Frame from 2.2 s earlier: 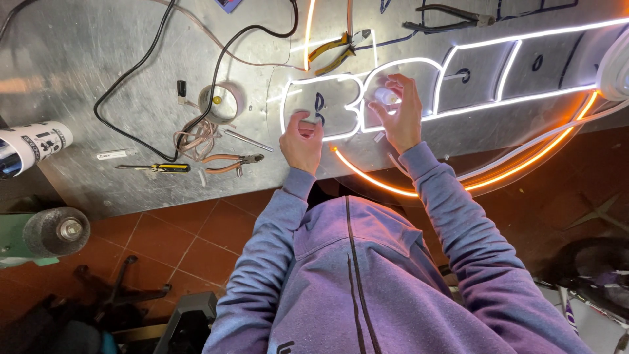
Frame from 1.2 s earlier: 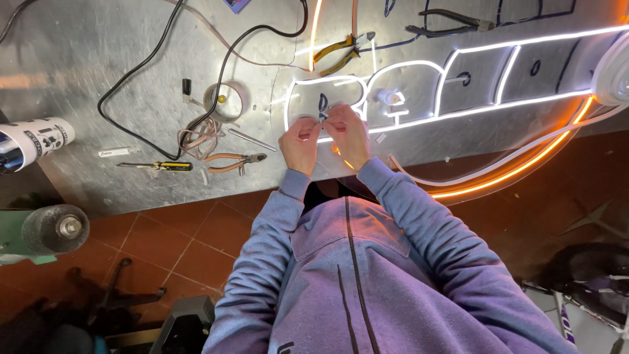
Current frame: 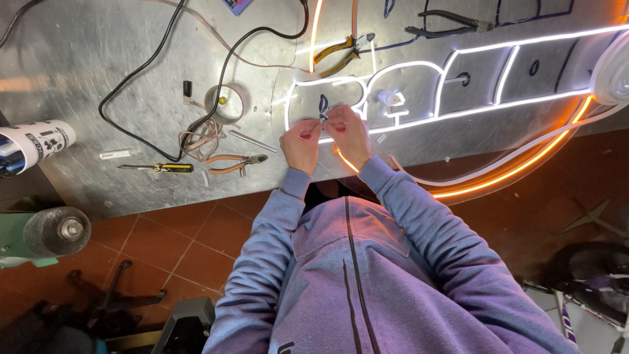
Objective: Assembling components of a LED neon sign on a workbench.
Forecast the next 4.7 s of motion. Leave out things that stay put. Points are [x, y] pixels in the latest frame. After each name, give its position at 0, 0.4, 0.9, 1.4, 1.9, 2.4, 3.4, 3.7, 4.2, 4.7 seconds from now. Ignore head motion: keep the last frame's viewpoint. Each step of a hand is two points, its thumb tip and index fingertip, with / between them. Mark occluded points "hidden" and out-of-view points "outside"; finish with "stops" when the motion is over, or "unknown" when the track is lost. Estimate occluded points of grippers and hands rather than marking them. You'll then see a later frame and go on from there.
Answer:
short white neon strip piece: [205, 178] [205, 178] [205, 178] [205, 178] [205, 178] [205, 178] [205, 178] [205, 178] [204, 176] [286, 182]
left hand: [322, 128]/[319, 123] [322, 128]/[318, 123] [323, 127]/[318, 123] [322, 128]/[319, 123] [322, 128]/[319, 123] [323, 128]/[319, 122] [239, 203]/[254, 210] [225, 204]/[231, 197] [202, 185]/[197, 185] [279, 187]/[279, 185]
right hand: [326, 128]/[330, 115] [326, 128]/[331, 115] [328, 126]/[332, 113] [329, 124]/[333, 112] [329, 125]/[332, 112] [331, 127]/[332, 111] [394, 160]/[390, 155] [382, 166]/[378, 158] [377, 167]/[380, 163] [383, 158]/[387, 153]

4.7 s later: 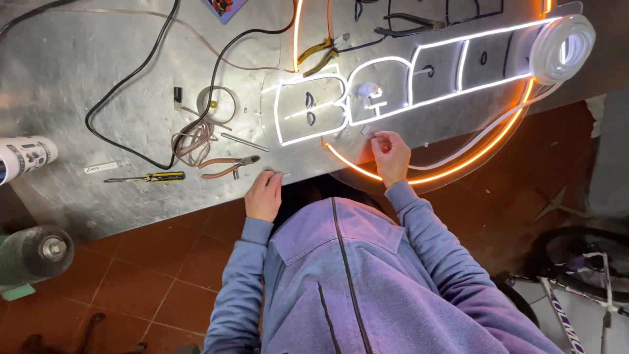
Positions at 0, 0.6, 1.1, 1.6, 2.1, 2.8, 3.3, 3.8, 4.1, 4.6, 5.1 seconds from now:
short white neon strip piece: hidden hidden [258, 191] [256, 196] [296, 189] [314, 181] [313, 178] [311, 178] stops
short white neon strip piece: [284, 175] [295, 167] stops
metal craft knife: [245, 142] [245, 142] [245, 142] [247, 143] [318, 190] [310, 190] [309, 189] [309, 189] hidden hidden hidden
left hand: [280, 176]/[280, 175] [302, 176]/[307, 171] [256, 193]/[260, 190] [253, 196]/[255, 193] [294, 191]/[294, 189] [313, 177]/[310, 174] [312, 177]/[310, 175] [312, 177]/[309, 176] [310, 177]/[308, 176] stops
right hand: [373, 142]/[376, 137] [339, 160]/[339, 147] [250, 165]/[250, 158] [249, 166]/[240, 153] [319, 194]/[316, 200] [320, 182]/[317, 198] [318, 180]/[315, 197] [315, 179]/[317, 198] [311, 180]/[311, 198] [310, 178]/[310, 198] [311, 184]/[311, 199]

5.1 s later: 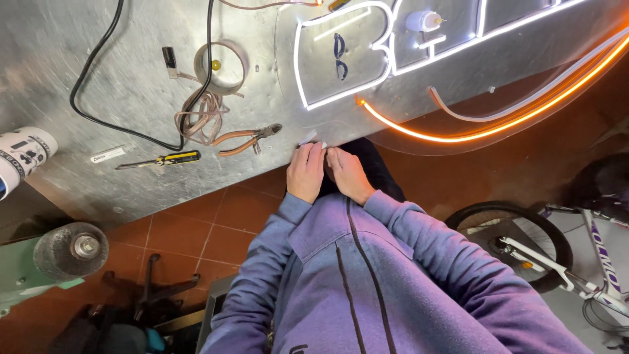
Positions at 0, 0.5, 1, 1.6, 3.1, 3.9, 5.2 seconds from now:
short white neon strip piece: [323, 146] [341, 168] [381, 237] [408, 258] [432, 272] [428, 286] [370, 251]
metal craft knife: hidden [368, 159] [417, 209] [439, 217] [452, 276] [445, 293] [411, 239]
left hand: [324, 148]/[320, 144] [340, 173]/[341, 169] [384, 239]/[390, 235] [427, 270]/[425, 259] [441, 276]/[430, 273] [430, 294]/[426, 285] [373, 258]/[375, 262]
right hand: [330, 150]/[331, 167] [343, 170]/[348, 167] [380, 227]/[379, 234] [412, 241]/[399, 243] [466, 273]/[439, 274] [453, 293]/[426, 281] [373, 248]/[376, 243]

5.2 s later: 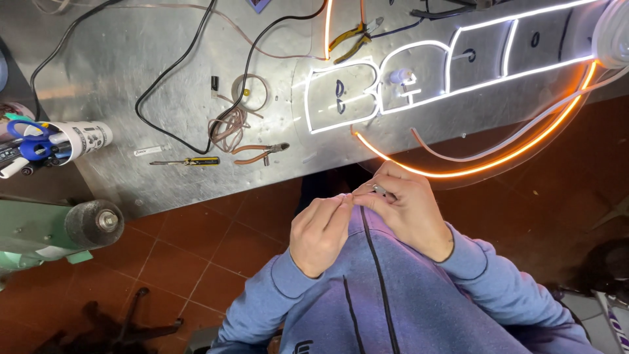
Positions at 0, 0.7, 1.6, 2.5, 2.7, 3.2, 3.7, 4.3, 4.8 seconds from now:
short white neon strip piece: [350, 199] hidden [302, 184] [317, 169] [325, 172] [337, 165] stops
metal craft knife: [381, 192] [337, 205] [340, 168] [352, 170] [353, 171] [350, 174] [345, 173] hidden hidden
left hand: [350, 197]/[352, 203] [320, 207]/[325, 215] [305, 185]/[302, 177] [323, 169]/[324, 162] [328, 175]/[324, 167] [338, 167]/[335, 166] stops
right hand: [353, 200]/[356, 198] [339, 214]/[349, 213] [310, 180]/[306, 180] [338, 176]/[337, 180] [357, 175]/[355, 184] [355, 175]/[350, 187] [346, 171]/[343, 185] [345, 171]/[343, 189] [345, 172]/[347, 191]

